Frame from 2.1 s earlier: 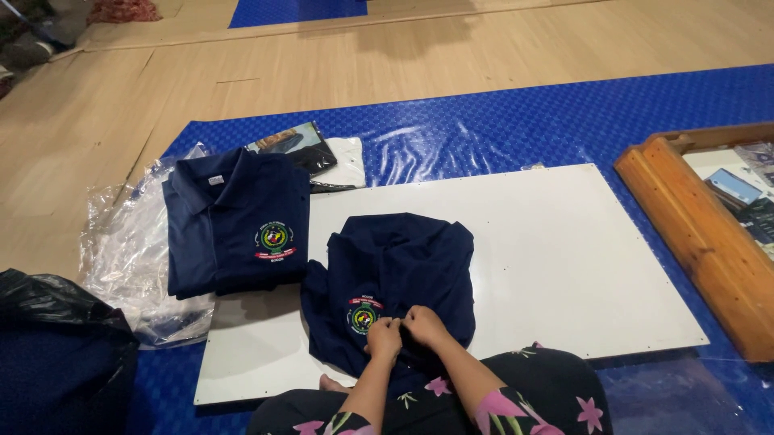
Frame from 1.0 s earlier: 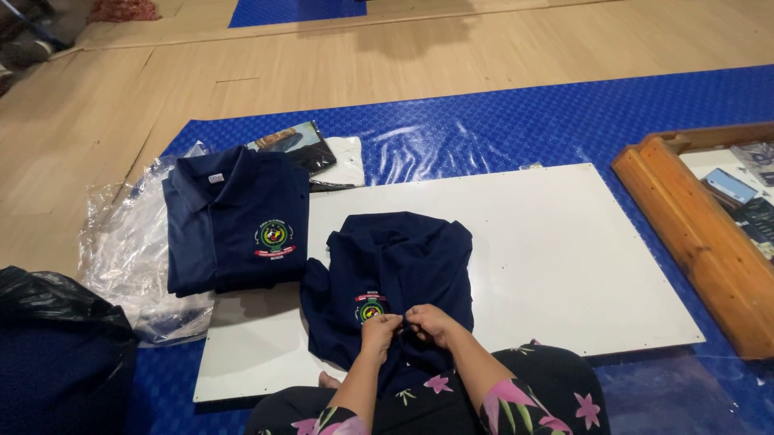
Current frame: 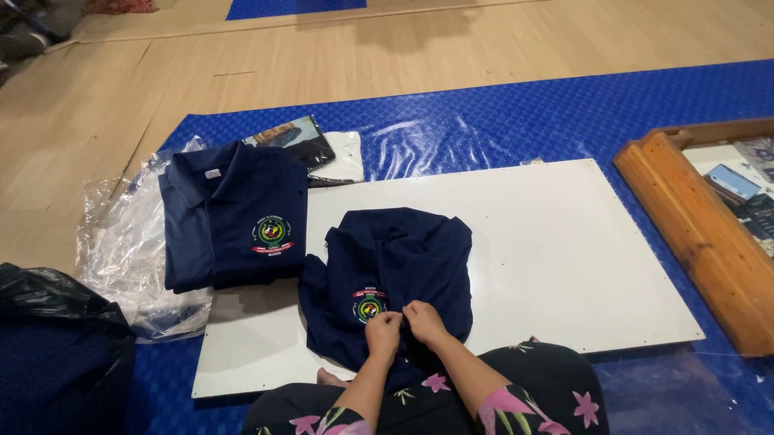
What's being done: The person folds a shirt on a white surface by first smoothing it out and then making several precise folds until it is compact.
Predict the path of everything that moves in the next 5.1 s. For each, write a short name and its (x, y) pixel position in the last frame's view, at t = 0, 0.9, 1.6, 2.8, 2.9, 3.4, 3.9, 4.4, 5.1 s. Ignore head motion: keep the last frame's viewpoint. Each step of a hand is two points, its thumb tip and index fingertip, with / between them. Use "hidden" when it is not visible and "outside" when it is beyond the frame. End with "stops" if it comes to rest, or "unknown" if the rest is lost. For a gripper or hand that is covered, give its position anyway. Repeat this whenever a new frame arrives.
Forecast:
left hand: (399, 314)/(402, 316) (399, 315)/(400, 316) (399, 317)/(402, 319) (396, 316)/(388, 313) (397, 319)/(390, 315) (393, 326)/(389, 320) (395, 327)/(389, 322) (393, 328)/(392, 322) (399, 321)/(391, 318)
right hand: (403, 306)/(407, 318) (400, 307)/(404, 318) (404, 304)/(411, 318) (406, 334)/(411, 322) (403, 340)/(407, 325) (410, 333)/(409, 336) (405, 323)/(405, 329) (410, 326)/(405, 330) (407, 320)/(407, 328)

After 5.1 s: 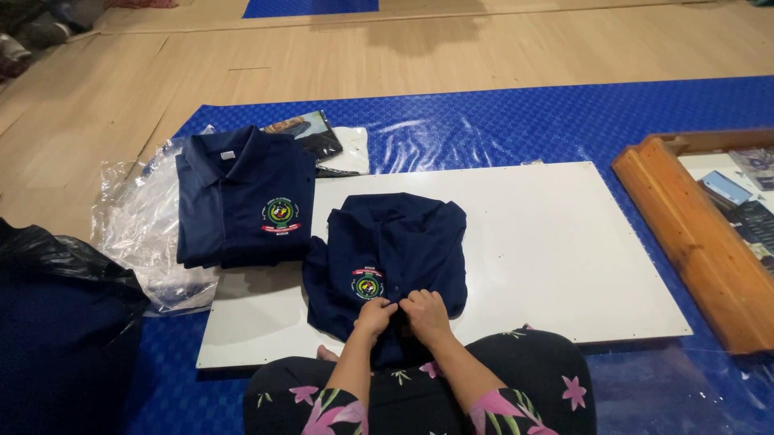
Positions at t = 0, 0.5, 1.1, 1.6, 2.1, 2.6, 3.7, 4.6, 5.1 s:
left hand: (398, 305)/(391, 303) (397, 310)/(392, 303) (395, 305)/(394, 300) (395, 313)/(393, 307) (390, 315)/(391, 312) (392, 315)/(393, 310) (384, 303)/(389, 291) (397, 334)/(379, 331) (376, 310)/(375, 313)
right hand: (406, 302)/(407, 310) (403, 303)/(407, 312) (396, 306)/(403, 315) (404, 309)/(405, 311) (398, 317)/(402, 311) (400, 317)/(402, 311) (393, 310)/(398, 306) (406, 313)/(410, 308) (403, 312)/(402, 302)

